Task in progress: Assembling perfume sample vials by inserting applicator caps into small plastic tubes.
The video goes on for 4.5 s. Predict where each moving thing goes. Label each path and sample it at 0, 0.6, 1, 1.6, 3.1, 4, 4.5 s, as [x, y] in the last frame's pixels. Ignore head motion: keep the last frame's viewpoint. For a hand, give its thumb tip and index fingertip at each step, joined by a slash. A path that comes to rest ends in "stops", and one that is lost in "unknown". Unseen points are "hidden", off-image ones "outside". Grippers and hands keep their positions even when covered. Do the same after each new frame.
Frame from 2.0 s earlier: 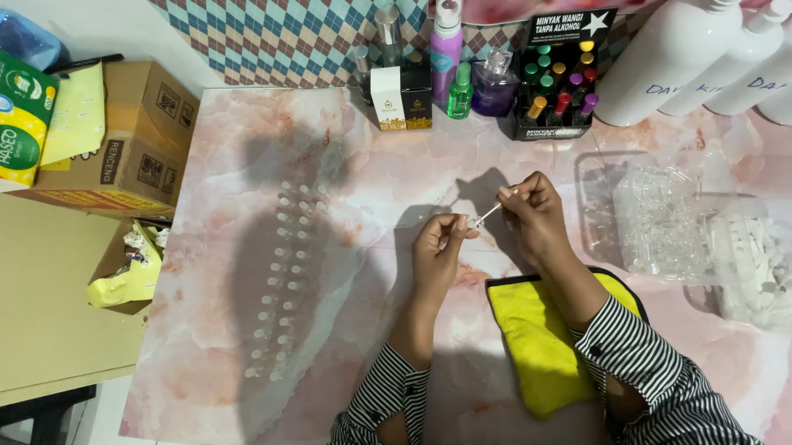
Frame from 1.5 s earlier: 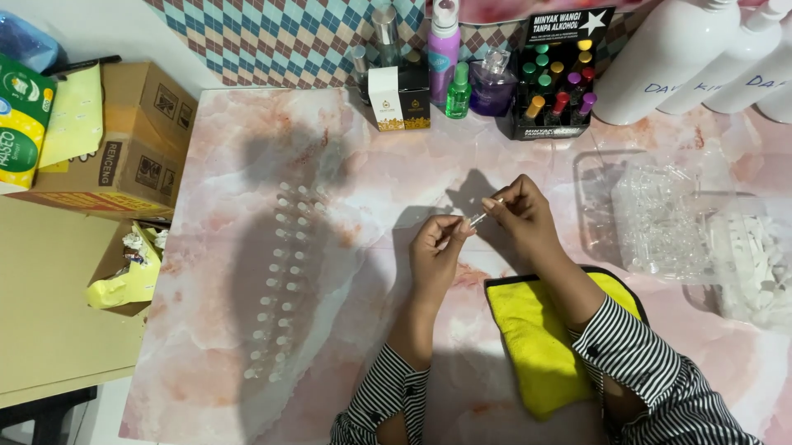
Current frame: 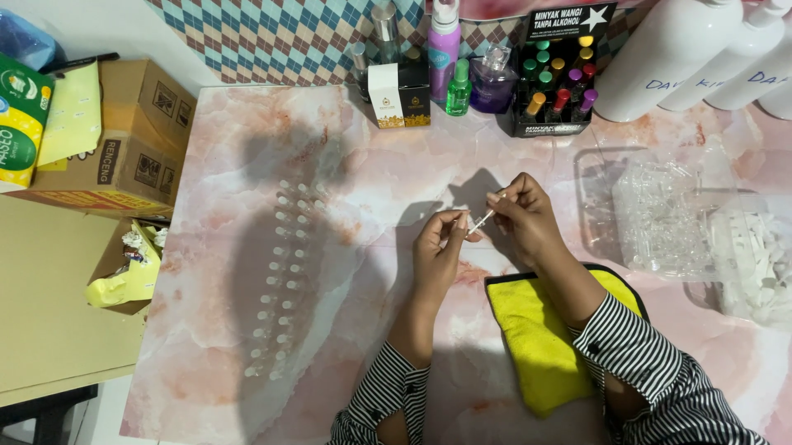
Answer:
left hand: [464, 221]/[469, 211] [471, 224]/[468, 213] [486, 232]/[466, 214] [484, 232]/[465, 213] [485, 229]/[468, 213] [473, 222]/[472, 216] [489, 234]/[476, 218]
right hand: [489, 195]/[505, 199] [504, 186]/[518, 191] [489, 198]/[504, 201] [486, 200]/[501, 201] [491, 197]/[507, 200] [495, 191]/[509, 195] [499, 189]/[513, 193]

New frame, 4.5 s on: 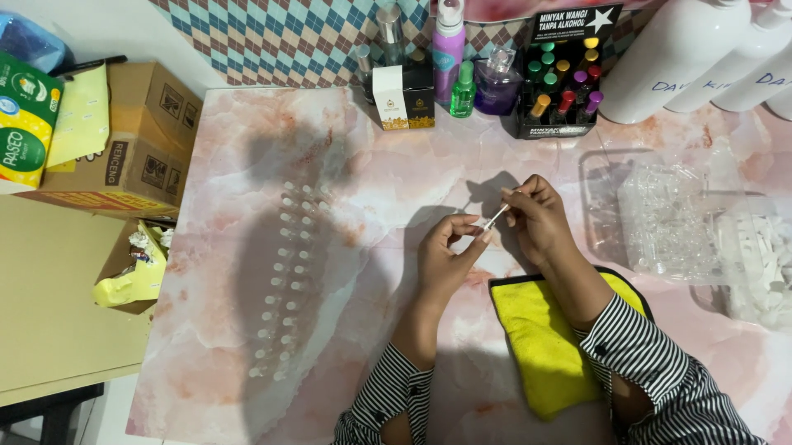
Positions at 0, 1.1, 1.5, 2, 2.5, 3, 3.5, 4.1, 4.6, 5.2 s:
white cotton swab: [502, 210] hidden hidden hidden [632, 314] stops
small clear sample vial: [478, 235] [486, 240] [520, 269] hidden hidden hidden [560, 287] [532, 264] [532, 255] [525, 258]
white applicator cap: hidden hidden hidden hidden hidden outside [598, 273] [560, 250] [544, 247] [533, 251]
left hand: [493, 237]/[480, 221] [488, 245]/[488, 235] [519, 271]/[521, 257] [659, 319]/[666, 301] [681, 326]/[681, 313] [669, 327]/[674, 313] [555, 293]/[551, 278] [536, 273]/[529, 261] [531, 266]/[525, 255] [524, 264]/[519, 252]
right hand: [503, 191]/[518, 195] [491, 204]/[493, 198] [559, 273]/[562, 268] [655, 317]/[658, 305] [742, 282]/[736, 262] outside [598, 270]/[613, 268] [563, 244]/[580, 248] [546, 251]/[564, 242] [541, 264]/[552, 244]

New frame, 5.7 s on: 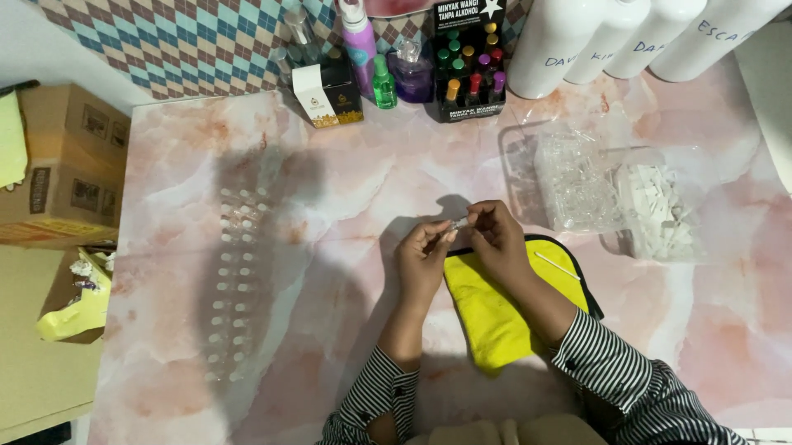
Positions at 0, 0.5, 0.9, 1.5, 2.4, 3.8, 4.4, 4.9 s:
white cotton swab: [558, 267] [558, 267] [558, 267] [558, 267] [558, 267] [558, 267] [574, 220] [587, 180]
small clear sample vial: [454, 227] [458, 226] [455, 223] [385, 222] [291, 222] [266, 218] stops
white applicator cap: [464, 222] [468, 219] [465, 216] [434, 229] [291, 218] [265, 215] stops
left hand: [453, 233]/[450, 223] [459, 233]/[455, 224] [450, 230]/[449, 222] [423, 261]/[415, 239] [269, 265]/[254, 242] [376, 267]/[361, 246] [531, 290]/[542, 259] [585, 208]/[588, 176]
right hand: [473, 232]/[472, 211] [479, 223]/[482, 204] [461, 235]/[459, 211] [430, 239]/[429, 229] [281, 238]/[273, 225] [425, 269]/[428, 254] [529, 277]/[531, 270] [595, 175]/[589, 162]

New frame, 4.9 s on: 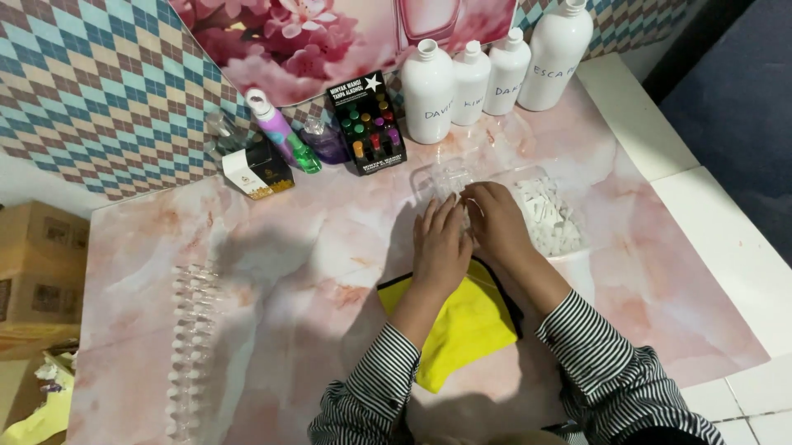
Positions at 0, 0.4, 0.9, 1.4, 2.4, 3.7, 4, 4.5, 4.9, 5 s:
white cotton swab: [478, 208] hidden hidden hidden [409, 250] [375, 250] stops
left hand: [464, 233]/[463, 207] [464, 233]/[467, 208] [463, 230]/[467, 214] [433, 285]/[430, 279] [364, 274]/[354, 259] [362, 262]/[352, 251] [356, 258]/[350, 251] [352, 259]/[348, 249] [359, 260]/[350, 250] [360, 258]/[350, 249]
right hand: [471, 204]/[463, 195] [473, 213]/[461, 194] [470, 207]/[463, 207] [438, 296]/[434, 284] [398, 257]/[402, 252] [371, 240]/[382, 234] stops

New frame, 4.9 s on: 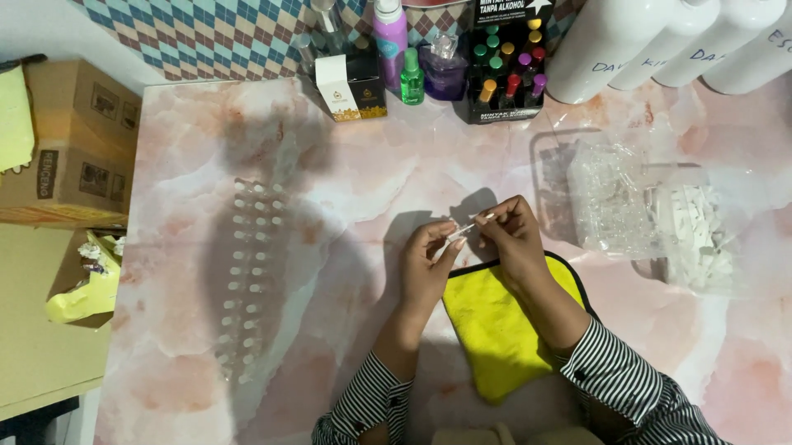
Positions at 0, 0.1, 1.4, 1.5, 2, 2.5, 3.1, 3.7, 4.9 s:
white cotton swab: [471, 225] [475, 227] [473, 221] [470, 224] [472, 221] [470, 224] [471, 225] [490, 221] [486, 226]
left hand: [464, 239]/[453, 223] [466, 239]/[454, 222] [463, 239]/[451, 224] [463, 237]/[451, 223] [444, 233]/[450, 227] [452, 232]/[454, 223] [466, 238]/[452, 224] [464, 239]/[453, 227] [452, 235]/[456, 228]
right hand: [480, 219]/[495, 215] [480, 219]/[494, 215] [484, 212]/[498, 212] [479, 215]/[495, 213] [482, 214]/[497, 213] [478, 217]/[492, 215] [477, 214]/[493, 215] [500, 205]/[514, 207] [495, 208]/[507, 210]

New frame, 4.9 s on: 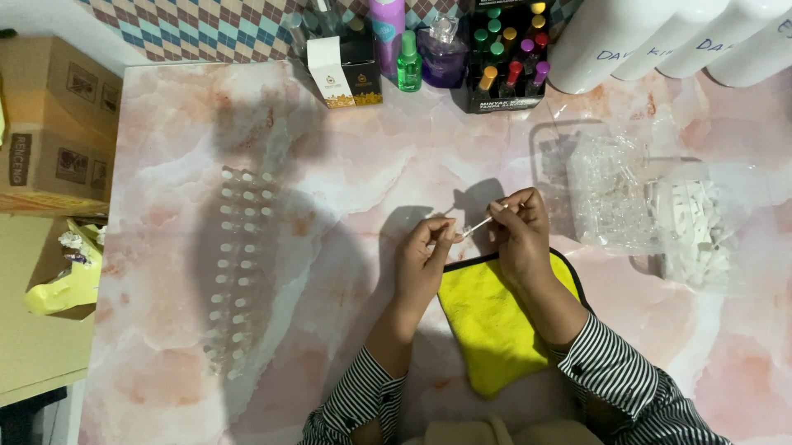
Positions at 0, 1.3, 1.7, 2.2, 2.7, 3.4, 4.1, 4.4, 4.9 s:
left hand: [451, 230]/[456, 223] [450, 231]/[453, 222] [460, 233]/[455, 221] [469, 237]/[456, 221] [472, 242]/[458, 224] [449, 229]/[459, 220] [467, 238]/[456, 223] [453, 231]/[458, 224] [461, 236]/[454, 222]
right hand: [495, 202]/[507, 205] [491, 203]/[504, 207] [495, 199]/[508, 206] [482, 207]/[497, 210] [480, 208]/[494, 207] [486, 206]/[496, 210] [482, 209]/[497, 213] [477, 211]/[496, 216] [492, 202]/[509, 210]

